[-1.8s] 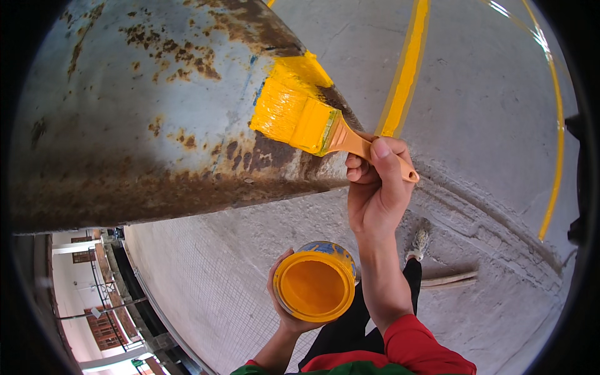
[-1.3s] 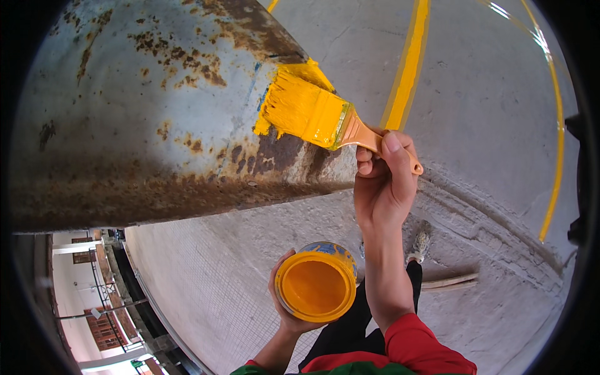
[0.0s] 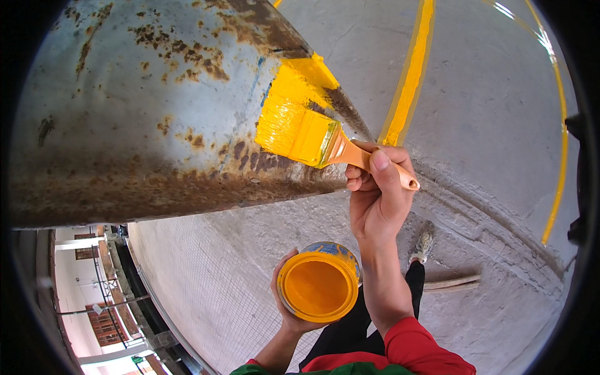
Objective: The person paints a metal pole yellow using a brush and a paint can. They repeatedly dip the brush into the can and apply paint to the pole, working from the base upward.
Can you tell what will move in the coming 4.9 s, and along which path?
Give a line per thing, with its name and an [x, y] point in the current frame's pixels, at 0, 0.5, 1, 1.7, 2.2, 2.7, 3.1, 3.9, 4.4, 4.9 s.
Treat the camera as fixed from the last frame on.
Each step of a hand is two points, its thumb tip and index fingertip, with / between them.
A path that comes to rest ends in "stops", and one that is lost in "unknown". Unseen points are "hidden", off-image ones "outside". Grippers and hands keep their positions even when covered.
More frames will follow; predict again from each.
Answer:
paintbrush with orange handle: [330, 144] [349, 162] [324, 154] [337, 160] [359, 172] [328, 160] [325, 162] [317, 172] [318, 176] [350, 183]
right hand: [381, 155]/[375, 151] [402, 176]/[398, 168] [378, 168]/[373, 161] [392, 173]/[386, 167] [406, 183]/[401, 179] [381, 171]/[378, 164] [376, 177]/[373, 172] [369, 189]/[367, 185] [373, 195]/[374, 186] [396, 200]/[394, 195]

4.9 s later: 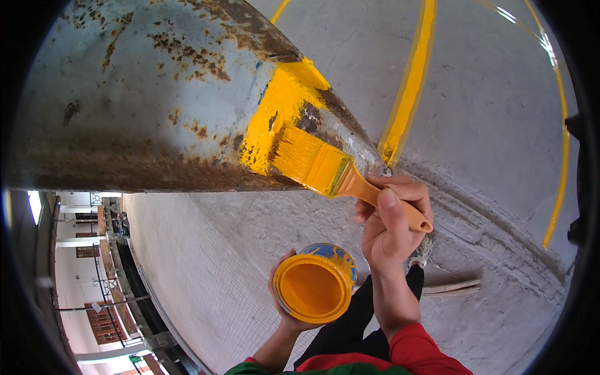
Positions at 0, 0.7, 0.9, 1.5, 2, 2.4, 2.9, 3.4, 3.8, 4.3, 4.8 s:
paintbrush with orange handle: [341, 176] [349, 145] [323, 150] [307, 152] [342, 159] [305, 177] [310, 173] [368, 159] [335, 192] [308, 188] [310, 183]
open can of yellow paint: [314, 284] [312, 283] [311, 283] [310, 284] [310, 285] [310, 284] [311, 284] [322, 284] [349, 285] [358, 290] [361, 290]
left hand: [345, 316]/[277, 264] [341, 314]/[276, 262] [340, 309]/[280, 264] [337, 313]/[279, 266] [339, 315]/[274, 264] [340, 315]/[275, 263] [342, 316]/[276, 263] [356, 314]/[284, 267] [392, 300]/[310, 279] [400, 304]/[316, 286] [404, 302]/[319, 283]
right hand: [386, 193]/[384, 188] [375, 204]/[397, 187] [323, 213]/[355, 201] [307, 213]/[339, 203] [377, 209]/[399, 199] [337, 218]/[365, 206] [347, 205]/[371, 193] [395, 211]/[415, 187] [371, 229]/[379, 207] [359, 214]/[359, 189] [363, 197]/[360, 178]

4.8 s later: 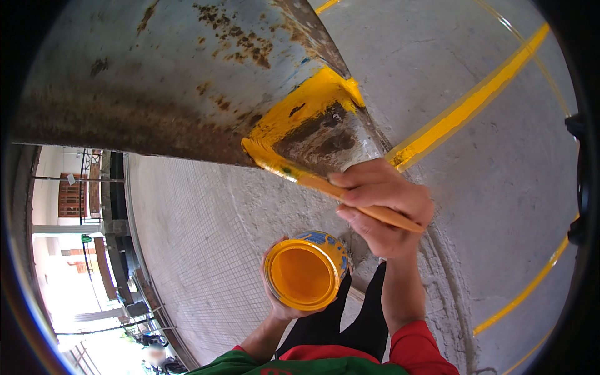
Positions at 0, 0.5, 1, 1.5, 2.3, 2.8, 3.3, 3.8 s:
paintbrush with orange handle: [305, 178] [303, 185] [295, 180] [325, 169] [337, 194] [332, 182] [306, 180] [354, 205]
open can of yellow paint: [304, 272] [303, 273] [297, 274] [291, 276] [274, 272] [279, 271] [288, 270] [284, 278]
left hand: [331, 301]/[274, 248] [329, 304]/[271, 251] [323, 304]/[269, 250] [315, 306]/[262, 255] [293, 304]/[248, 248] [302, 302]/[255, 247] [314, 299]/[259, 247] [305, 312]/[258, 253]
right hand: [341, 212]/[346, 199] [328, 220]/[335, 209] [308, 221]/[315, 217] [357, 196]/[365, 184] [356, 233]/[368, 229] [365, 218]/[378, 206] [338, 216]/[346, 207] [372, 248]/[387, 239]

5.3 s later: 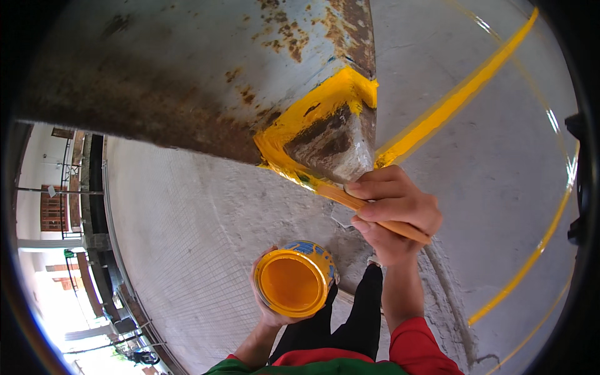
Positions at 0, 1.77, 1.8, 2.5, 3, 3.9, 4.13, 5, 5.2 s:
paintbrush with orange handle: [319, 187] [445, 245] [446, 261] [397, 360] [391, 348] [397, 356] [403, 348] outside outside
open can of yellow paint: [294, 280] [279, 301] [278, 307] [222, 331] [189, 312] [193, 319] [199, 321] [202, 329] [208, 334]
left hand: [320, 310]/[263, 257] [306, 335]/[255, 277] [305, 341]/[254, 283] [246, 358]/[197, 305] [213, 337]/[167, 292] [220, 347]/[169, 292] [226, 349]/[172, 289] [229, 358]/[176, 296] [234, 362]/[183, 302]
right hand: [349, 218]/[357, 208] [478, 283]/[469, 269] [477, 302]/[468, 288] outside [389, 350]/[393, 345] [379, 356]/[383, 357] [390, 347]/[396, 347] outside outside

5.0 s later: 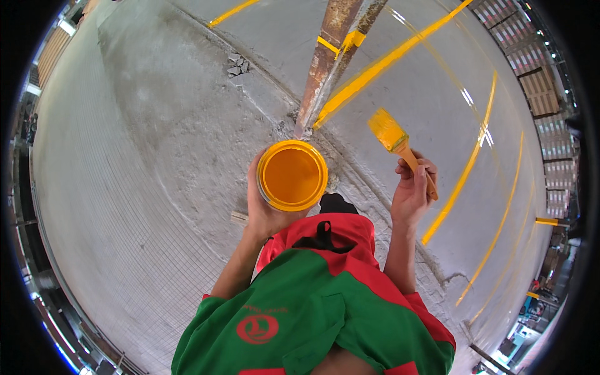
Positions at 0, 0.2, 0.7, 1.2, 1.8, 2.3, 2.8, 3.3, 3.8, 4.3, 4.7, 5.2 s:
paintbrush with orange handle: [400, 145] [392, 151] [424, 140] [421, 141] [437, 118] [438, 121] [443, 129] [441, 118] [445, 117] [369, 83] [353, 68] [350, 73]
open can of yellow paint: [292, 175] [301, 174] [357, 150] [384, 146] [396, 134] [393, 132] [396, 137] [395, 136] [390, 136] [333, 150] [314, 162] [313, 165]
left hand: [315, 204]/[265, 149] [324, 201]/[275, 148] [381, 173]/[336, 131] [405, 167]/[366, 127] [406, 159]/[374, 114] [403, 157]/[370, 113] [405, 160]/[374, 118] [402, 161]/[375, 116] [400, 156]/[369, 119] [358, 169]/[309, 139] [341, 181]/[296, 152] [344, 187]/[301, 158]
right hand: [422, 168]/[419, 160] [421, 175]/[423, 160] [441, 145]/[451, 125] [416, 153]/[420, 135] [440, 119]/[445, 107] [456, 126]/[460, 118] [459, 139]/[467, 132] [459, 105]/[461, 104] [464, 107]/[466, 104] [387, 101]/[390, 92] [373, 80]/[372, 73] [362, 91]/[371, 81]

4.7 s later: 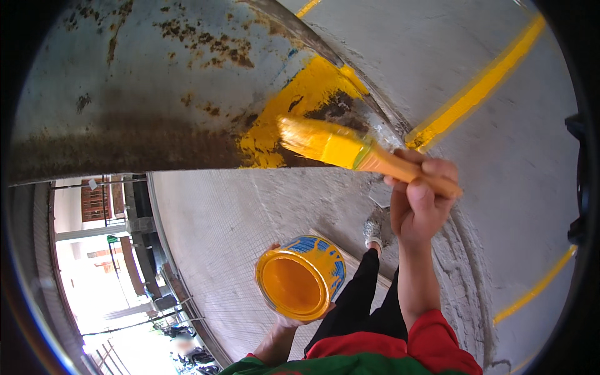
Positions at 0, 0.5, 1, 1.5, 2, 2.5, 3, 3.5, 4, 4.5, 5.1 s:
paintbrush with orange handle: [366, 154] [338, 182] [362, 170] [340, 159] [334, 148] [366, 158] [365, 145] [368, 140] [401, 162] [404, 188] [390, 196]
open can of yellow paint: [300, 279] [302, 279] [301, 277] [281, 271] [277, 265] [280, 266] [283, 266] [285, 266] hidden hidden [297, 270]
left hand: [330, 310]/[278, 264] [333, 316]/[284, 270] [331, 316]/[283, 269] [310, 306]/[264, 256] [299, 294]/[255, 242] unknown
right hand: [415, 191]/[424, 164] [361, 232]/[384, 216] [389, 201]/[409, 186] [359, 193]/[376, 187] [354, 185]/[370, 182] [385, 201]/[400, 196] [385, 187]/[401, 182] [392, 182]/[398, 179] [420, 201]/[428, 197] [418, 234]/[432, 230] [383, 249]/[406, 256]

